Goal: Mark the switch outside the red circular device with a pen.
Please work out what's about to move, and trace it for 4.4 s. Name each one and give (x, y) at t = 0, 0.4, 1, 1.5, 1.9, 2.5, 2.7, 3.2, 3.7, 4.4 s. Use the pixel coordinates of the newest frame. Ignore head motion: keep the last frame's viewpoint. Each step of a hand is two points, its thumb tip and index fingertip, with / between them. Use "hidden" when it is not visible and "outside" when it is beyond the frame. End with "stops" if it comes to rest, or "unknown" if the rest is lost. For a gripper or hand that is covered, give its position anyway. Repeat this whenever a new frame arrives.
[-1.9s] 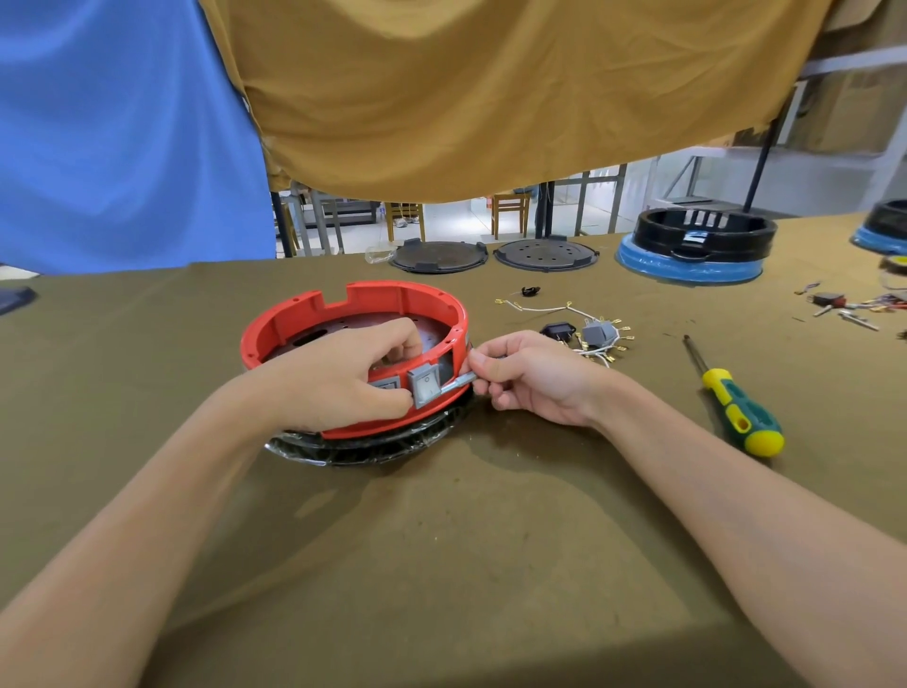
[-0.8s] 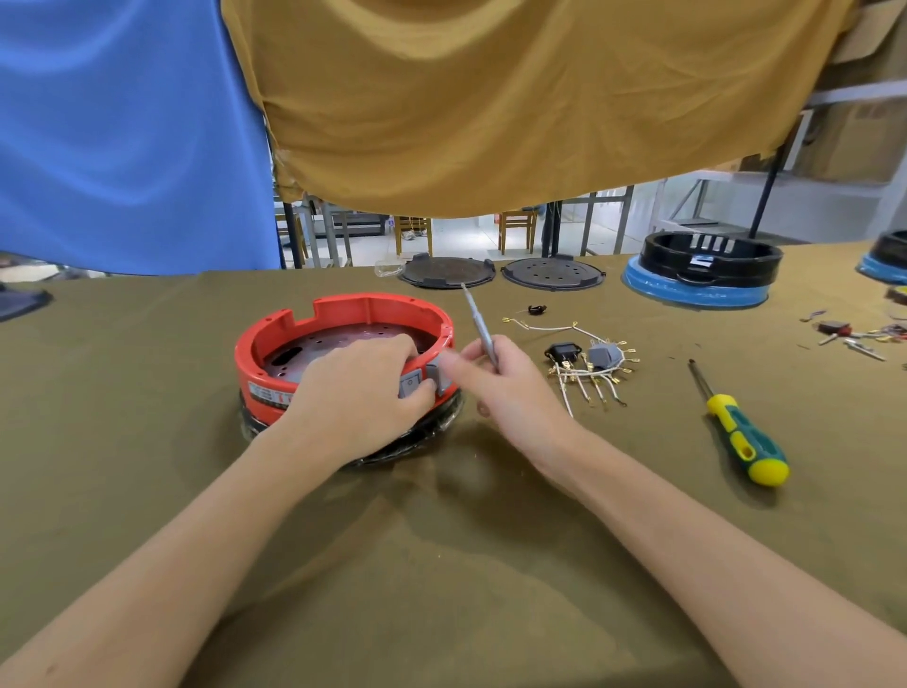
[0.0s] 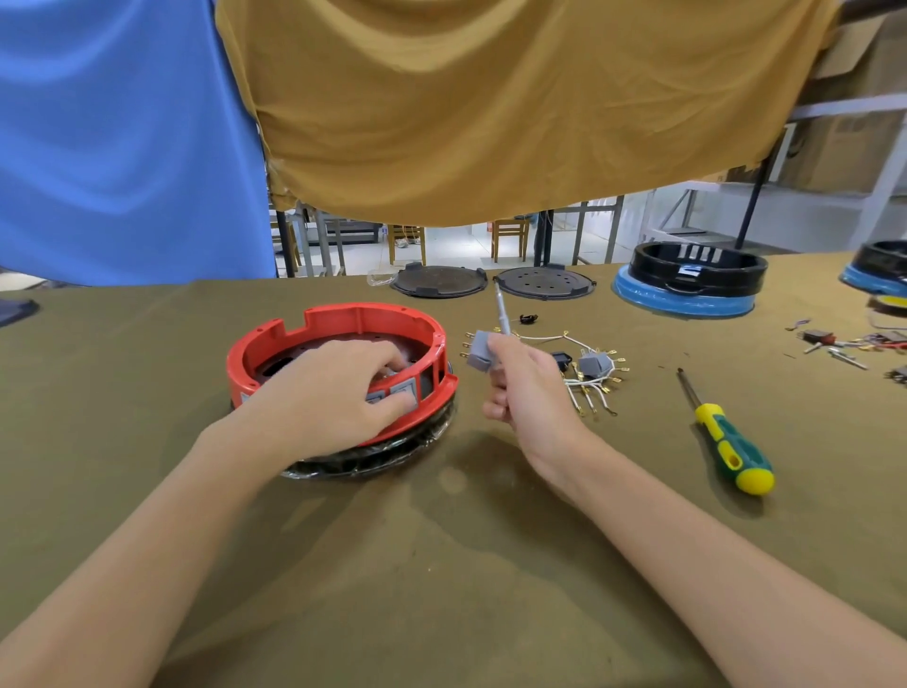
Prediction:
red circular device: (343, 386) (344, 385) (348, 384) (351, 384) (381, 385) (426, 378) stops
gray pen-like tool: (503, 318) (525, 331) (607, 320) (552, 318) (503, 339) (497, 341) (494, 340) (463, 330) (463, 328) (441, 332)
gray rocker switch: (482, 350) (498, 342) (578, 370) stops
left hand: (417, 391)/(413, 368) (414, 387)/(401, 390) (416, 384)/(410, 389) (419, 389)/(410, 381) (429, 405)/(440, 375) (439, 404)/(443, 365) (444, 404)/(434, 381) (449, 401)/(423, 399) (447, 398)/(425, 397) (448, 403)/(432, 393)
right hand: (489, 346)/(485, 362) (505, 341)/(511, 357) (608, 319)/(604, 344) (545, 313)/(535, 314) (511, 308)/(487, 337) (489, 321)/(478, 343) (484, 323)/(478, 342) (445, 306)/(454, 341) (447, 298)/(454, 334) (423, 308)/(438, 341)

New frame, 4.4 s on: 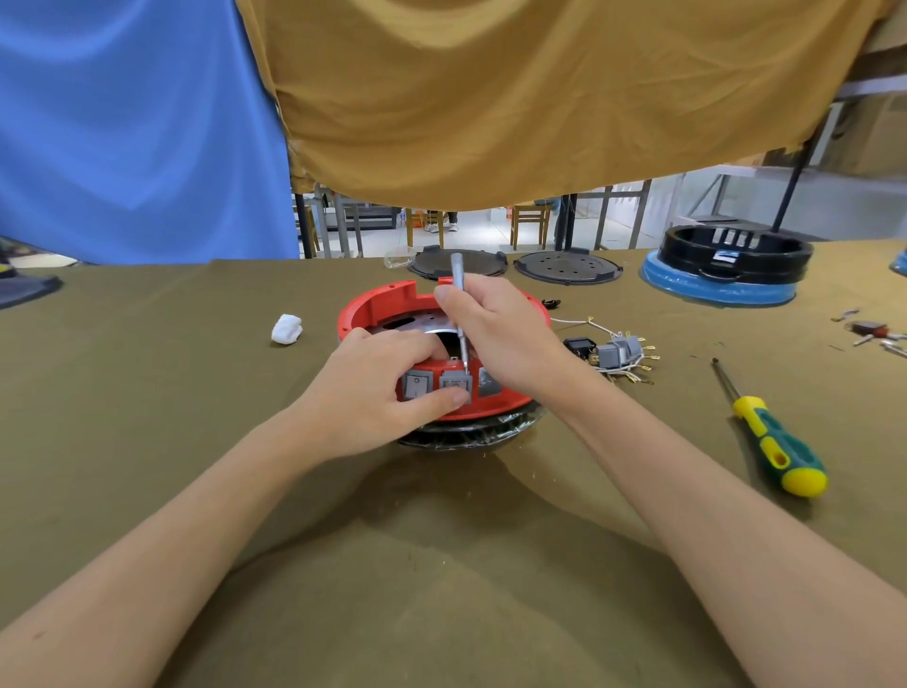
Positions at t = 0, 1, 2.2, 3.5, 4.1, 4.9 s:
gray pen-like tool: (461, 312) (481, 310) (467, 315) (438, 322) (452, 317) (489, 307)
right hand: (442, 285)/(458, 321) (463, 278)/(466, 325) (448, 282)/(465, 330) (413, 307)/(434, 348) (428, 297)/(439, 338) (468, 277)/(478, 323)

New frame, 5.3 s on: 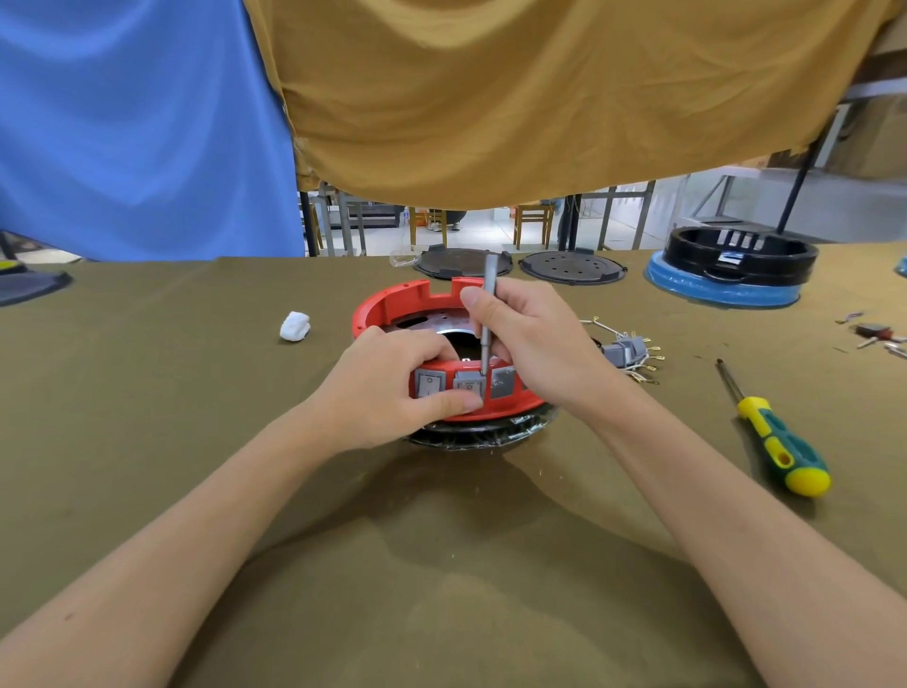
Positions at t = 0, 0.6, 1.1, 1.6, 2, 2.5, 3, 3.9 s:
red circular device: (456, 362) (458, 362) (457, 362) (458, 362) (457, 362) (457, 363) (459, 363) (360, 370)
gray pen-like tool: (488, 312) (485, 316) (489, 314) (467, 304) (485, 307) (445, 315) (502, 301) (491, 366)
left hand: (481, 393)/(456, 381) (483, 393)/(458, 381) (482, 394)/(457, 383) (484, 393)/(462, 378) (484, 394)/(454, 386) (484, 389)/(472, 374) (449, 383)/(457, 384) (443, 346)/(449, 346)
right hand: (467, 284)/(480, 334) (463, 289)/(478, 337) (470, 282)/(480, 336) (450, 293)/(473, 345) (469, 276)/(469, 326) (420, 299)/(441, 346) (490, 262)/(486, 316) (502, 367)/(491, 370)

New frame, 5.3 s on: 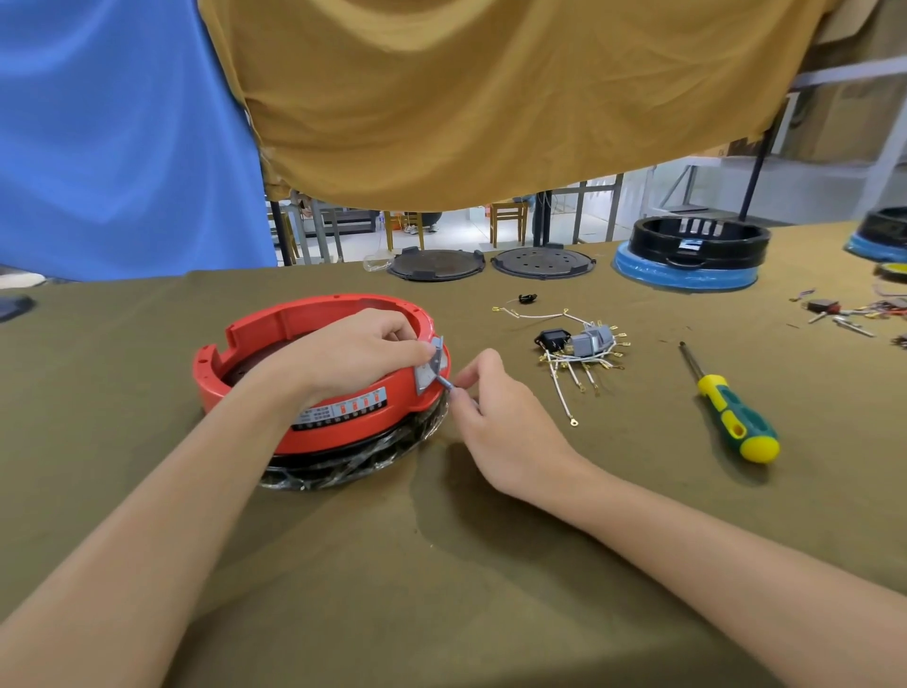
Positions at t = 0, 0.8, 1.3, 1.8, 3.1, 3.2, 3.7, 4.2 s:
right hand: (453, 382)/(460, 389) (451, 379)/(457, 385) (449, 384)/(456, 391) (454, 382)/(459, 389) (450, 405)/(459, 394) (447, 407)/(455, 394) (453, 383)/(459, 390) (455, 383)/(460, 392)

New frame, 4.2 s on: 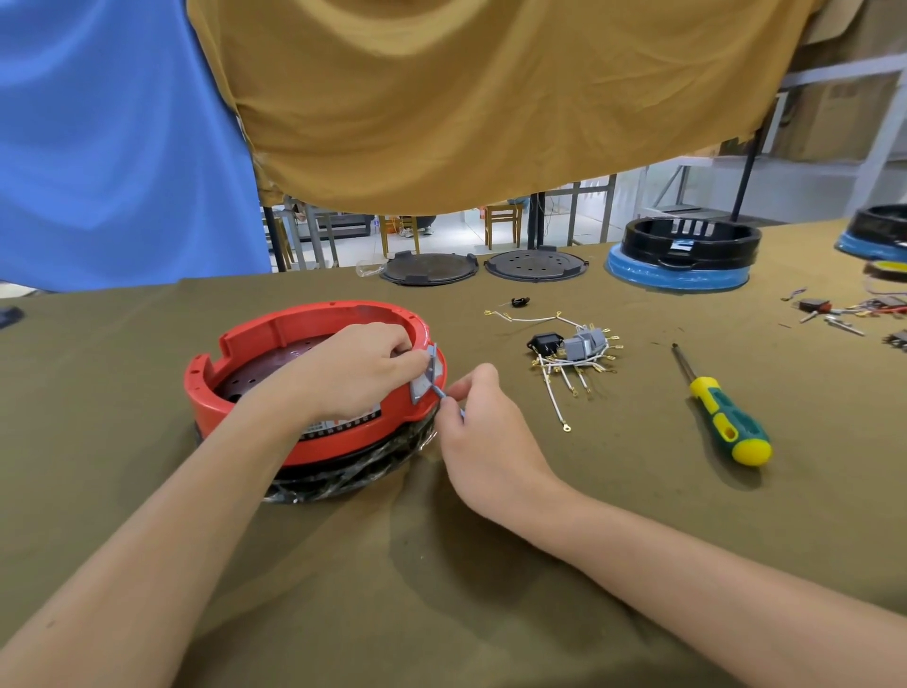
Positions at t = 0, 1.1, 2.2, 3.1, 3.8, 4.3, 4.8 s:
red circular device: (316, 397) (313, 396) (310, 398) (308, 398) (312, 397) (304, 398) (336, 390)
gray pen-like tool: (444, 396) (448, 390) (474, 378) (445, 377) (450, 317) (535, 287) (590, 271)
gray rocker switch: (431, 362) (431, 362) (431, 362) (431, 362) (423, 362) (499, 329) (530, 370)
left hand: (426, 345)/(393, 374) (423, 346)/(391, 370) (422, 349)/(387, 370) (424, 356)/(388, 369) (418, 385)/(405, 375) (408, 381)/(383, 386) (441, 395)/(394, 393)
right hand: (446, 390)/(451, 398) (448, 390)/(457, 391) (462, 381)/(466, 382) (457, 385)/(451, 407) (420, 377)/(446, 358) (495, 331)/(517, 321) (582, 279)/(573, 302)

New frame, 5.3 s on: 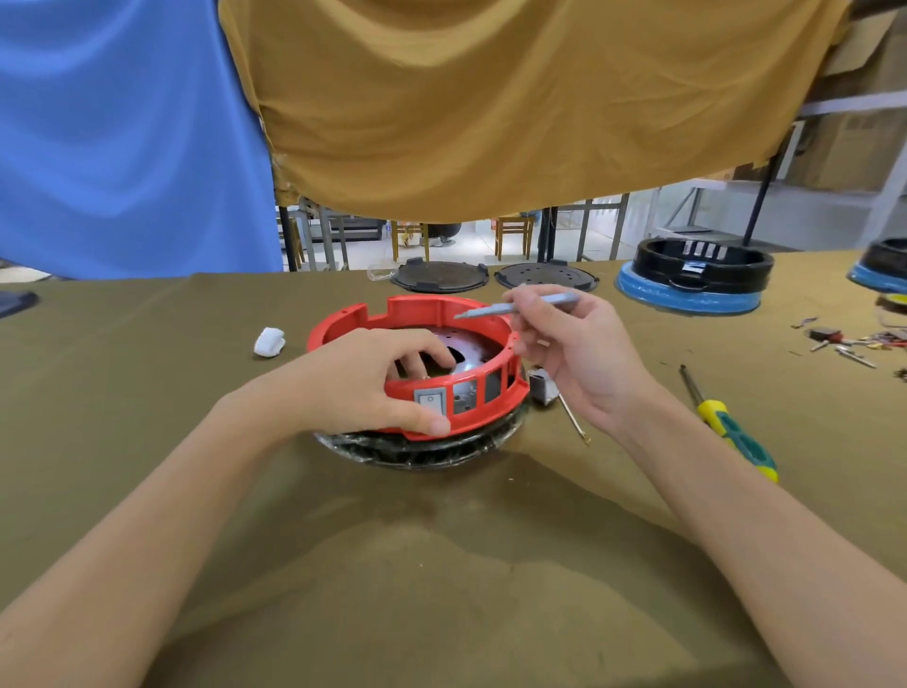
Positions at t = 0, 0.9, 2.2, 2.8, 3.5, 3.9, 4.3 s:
gray pen-like tool: (516, 305) (468, 325) (432, 331) (462, 332) (473, 318) (434, 338) (419, 338)
left hand: (453, 425)/(458, 370) (470, 411)/(418, 401) (479, 415)/(447, 395) (460, 422)/(400, 414) (459, 428)/(410, 414) (451, 424)/(420, 409) (456, 427)/(437, 401)
right hand: (515, 296)/(504, 304) (447, 314)/(447, 326) (403, 308)/(422, 354) (441, 322)/(443, 340) (458, 295)/(452, 325) (409, 328)/(416, 349) (386, 317)/(417, 349)

